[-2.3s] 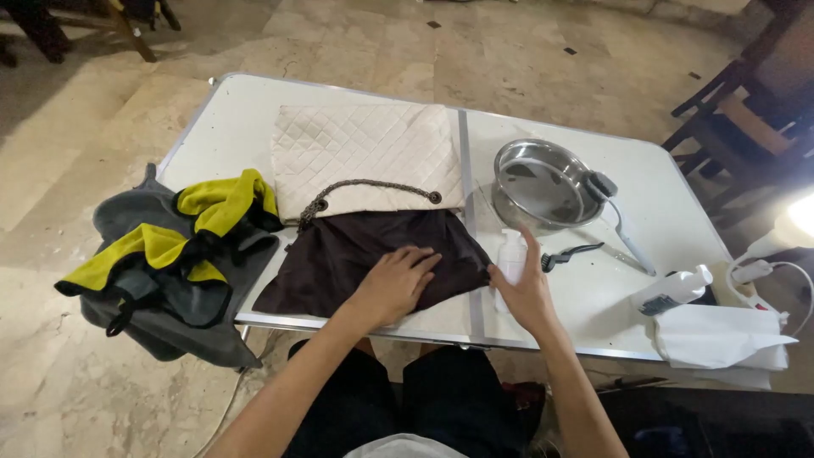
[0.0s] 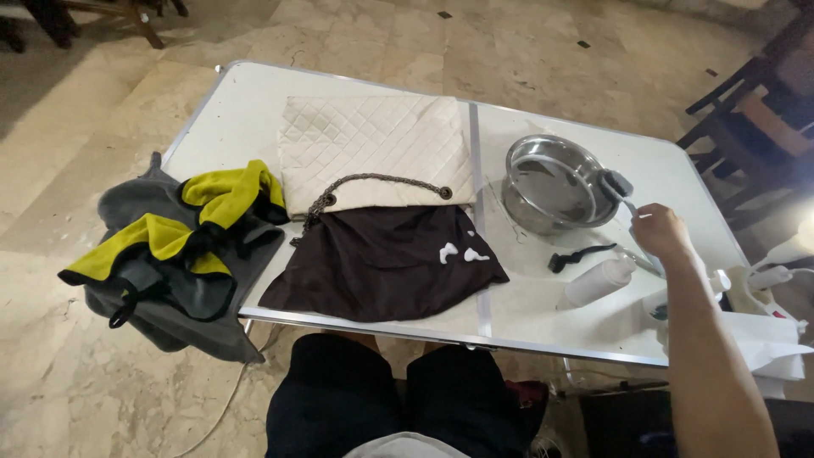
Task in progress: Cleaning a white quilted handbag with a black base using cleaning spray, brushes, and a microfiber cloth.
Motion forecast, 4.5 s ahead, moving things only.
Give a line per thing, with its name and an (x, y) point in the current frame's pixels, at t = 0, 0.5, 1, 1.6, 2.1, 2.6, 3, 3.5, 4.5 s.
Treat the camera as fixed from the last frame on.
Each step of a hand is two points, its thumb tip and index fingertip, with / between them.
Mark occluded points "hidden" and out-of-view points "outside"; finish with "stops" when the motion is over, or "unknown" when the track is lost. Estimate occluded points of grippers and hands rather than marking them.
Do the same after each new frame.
white quilted handbag with dark lining: (375, 193) (375, 193) (375, 193) (376, 199) (383, 174) (376, 192) stops
gray long-handled brush: (637, 223) (635, 226) (642, 209) (653, 198) (667, 187) (599, 210) (505, 282) (494, 293) (519, 264)
right hand: (643, 220)/(639, 214) (632, 214)/(627, 216) (608, 203)/(600, 192) (622, 185)/(616, 175) (641, 171)/(637, 164) (570, 195)/(567, 178) (480, 278)/(461, 266) (467, 292)/(445, 282) (495, 263)/(472, 246)

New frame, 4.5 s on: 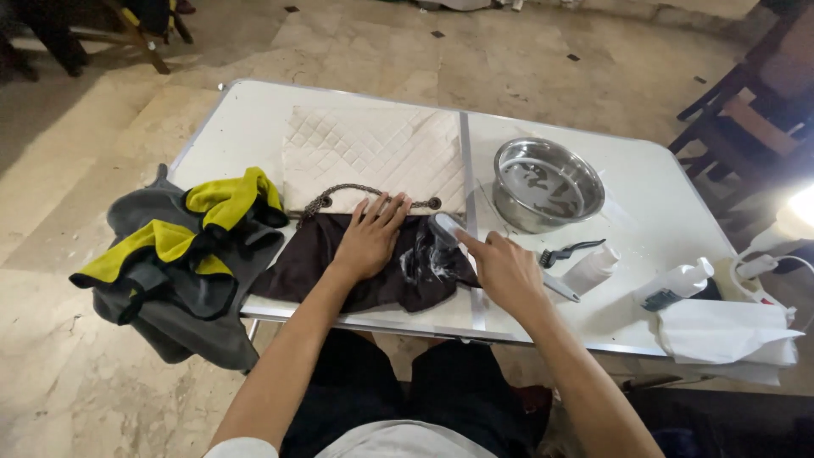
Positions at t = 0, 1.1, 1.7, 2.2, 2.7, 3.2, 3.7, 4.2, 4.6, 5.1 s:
gray long-handled brush: (499, 256) (500, 282) (482, 312) (490, 327) (506, 312) (518, 311) (499, 313) (496, 321) (499, 297) (492, 277)
right hand: (477, 256)/(455, 242) (479, 280)/(458, 267) (454, 299)/(430, 283) (461, 313)/(436, 301) (476, 300)/(455, 286) (488, 298)/(467, 282) (470, 303)/(447, 287) (471, 309)/(446, 291) (478, 293)/(456, 272) (473, 272)/(454, 252)

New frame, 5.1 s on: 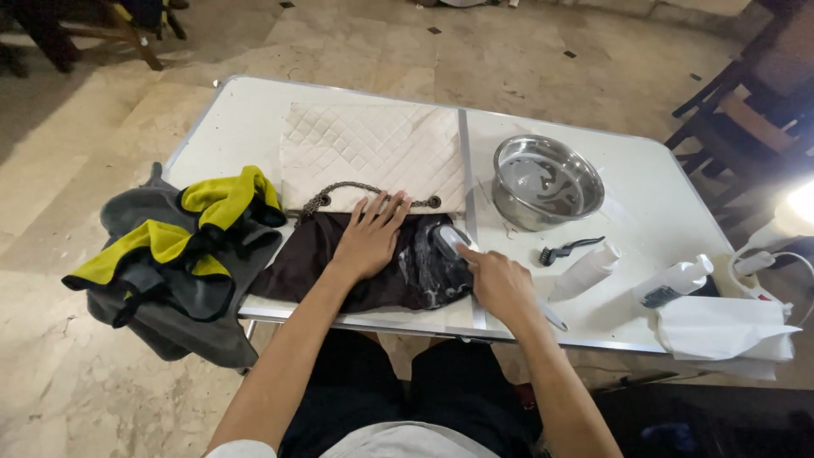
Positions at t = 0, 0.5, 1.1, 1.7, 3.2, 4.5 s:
gray long-handled brush: (496, 276) (495, 271) (530, 279) (646, 293) (602, 292) (602, 292)
yellow and gray microfiber cloth: (233, 201) (233, 201) (233, 201) (233, 201) (230, 197) (466, 296)
left hand: (398, 232)/(412, 200) (397, 232)/(411, 202) (398, 231)/(411, 201) (400, 232)/(413, 199) (197, 194)/(201, 193) (460, 273)/(476, 266)
right hand: (477, 271)/(458, 250) (476, 265)/(459, 246) (517, 274)/(516, 255) (644, 284)/(645, 271) (511, 301)/(509, 279) (436, 317)/(452, 320)

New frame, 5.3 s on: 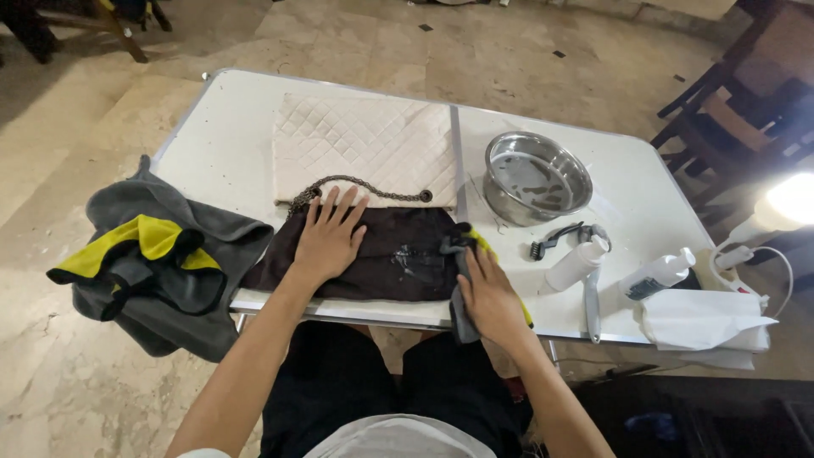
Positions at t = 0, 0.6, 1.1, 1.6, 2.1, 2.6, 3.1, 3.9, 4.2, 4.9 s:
white quilted handbag with dark lining: (364, 195) (364, 185) (348, 98) (357, 207) (353, 197) (356, 191) (349, 169) (352, 184) stops
yellow and gray microfiber cloth: (477, 280) (464, 259) (475, 278) (498, 262) (432, 256) (429, 248) (438, 216) (441, 250) (430, 247) (434, 237)
wooden scrub brush with white bristles: hidden hidden hidden hidden hidden hidden (544, 75) (544, 75) (544, 75) (529, 106)
left hand: (366, 225)/(368, 198) (335, 237)/(348, 217) (284, 43)/(289, 21) (364, 234)/(382, 215) (367, 261)/(374, 244) (445, 258)/(438, 255) (464, 246)/(450, 233) (457, 274)/(456, 268) (445, 275)/(452, 278) (460, 258)/(458, 262)
right hand: (459, 275)/(463, 246) (455, 262)/(450, 246) (469, 265)/(467, 247) (519, 258)/(533, 240) (411, 274)/(414, 254) (419, 278)/(422, 257) (420, 228)/(429, 213) (589, 109)/(583, 110) (545, 144)/(548, 140) (551, 149)/(544, 149)

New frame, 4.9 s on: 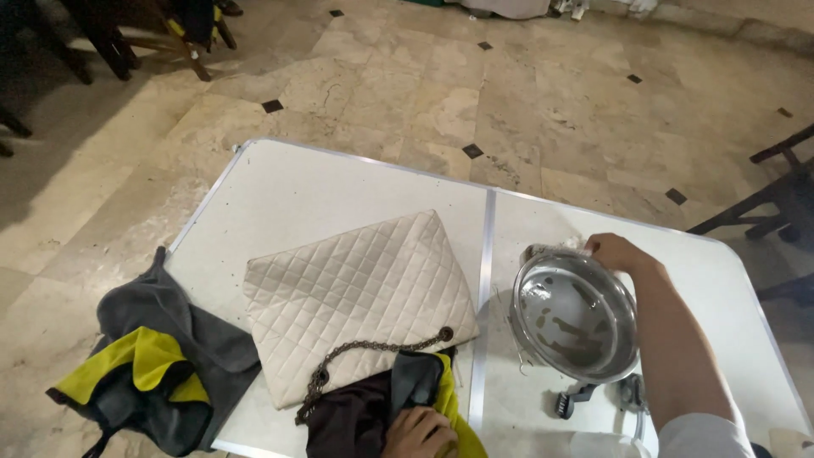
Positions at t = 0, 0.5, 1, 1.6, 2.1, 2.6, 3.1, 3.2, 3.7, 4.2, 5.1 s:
white quilted handbag with dark lining: (362, 321) (362, 321) (362, 321) (362, 321) (362, 321) (354, 326) (355, 327) (356, 322) (355, 327) (349, 342) (355, 328)
yellow and gray microfiber cloth: (430, 405) (433, 428) (422, 419) (420, 432) (426, 443) (419, 457) outside outside (457, 442) outside (447, 445)
wooden scrub brush with white bristles: (566, 249) (588, 255) outside outside outside stops
left hand: (457, 435)/(454, 439) (451, 451)/(451, 441) (445, 439)/(442, 431) (441, 457)/(442, 451) outside/(446, 456) (383, 424)/(396, 414) (380, 416)/(391, 397) (384, 418)/(394, 400) (355, 453)/(354, 417) outside (350, 420)/(358, 382)
right hand: (595, 262)/(588, 256) (600, 247)/(620, 230) (618, 333)/(673, 319) (516, 437)/(542, 446) outside/(556, 444) outside/(393, 446) outside outside (445, 448)/(451, 425) (482, 455)/(495, 429) (446, 437)/(451, 410)

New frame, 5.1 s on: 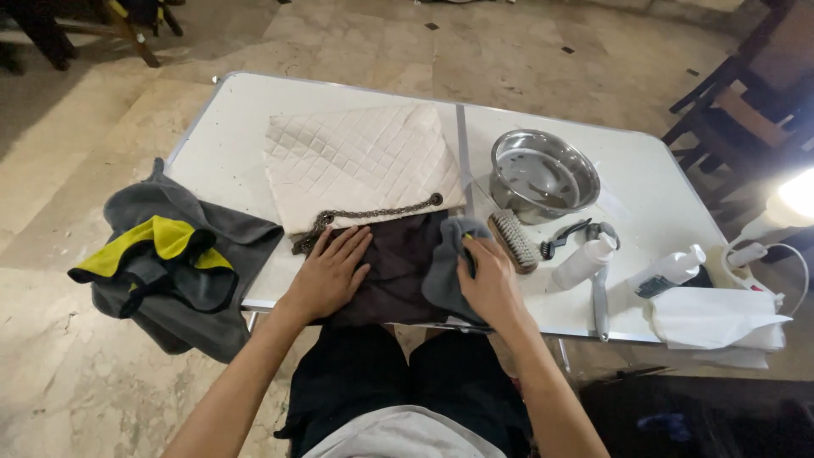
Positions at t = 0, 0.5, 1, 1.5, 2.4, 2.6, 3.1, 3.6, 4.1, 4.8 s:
white foam pump bottle: (584, 262) (584, 262) (584, 262) (589, 257) (448, 251) (444, 258) (435, 281) (393, 280) (478, 258) (588, 256)
yellow and gray microfiber cloth: (458, 267) (459, 279) (493, 232) (499, 240) stops
left hand: (370, 267)/(374, 237) (371, 268)/(372, 238) (372, 268)/(374, 237) (429, 321)/(429, 300) (349, 243)/(359, 237) (349, 242)/(359, 235) (345, 241)/(356, 237) (325, 235)/(348, 228) (319, 235)/(342, 228) (326, 239)/(346, 234)
right hand: (456, 264)/(457, 245) (460, 302)/(448, 289) (477, 243)/(486, 217) (566, 259)/(626, 236) (441, 263)/(437, 224) (436, 273)/(431, 229) (429, 292)/(418, 252) (393, 294)/(376, 251) (458, 262)/(486, 215) (558, 251)/(577, 230)

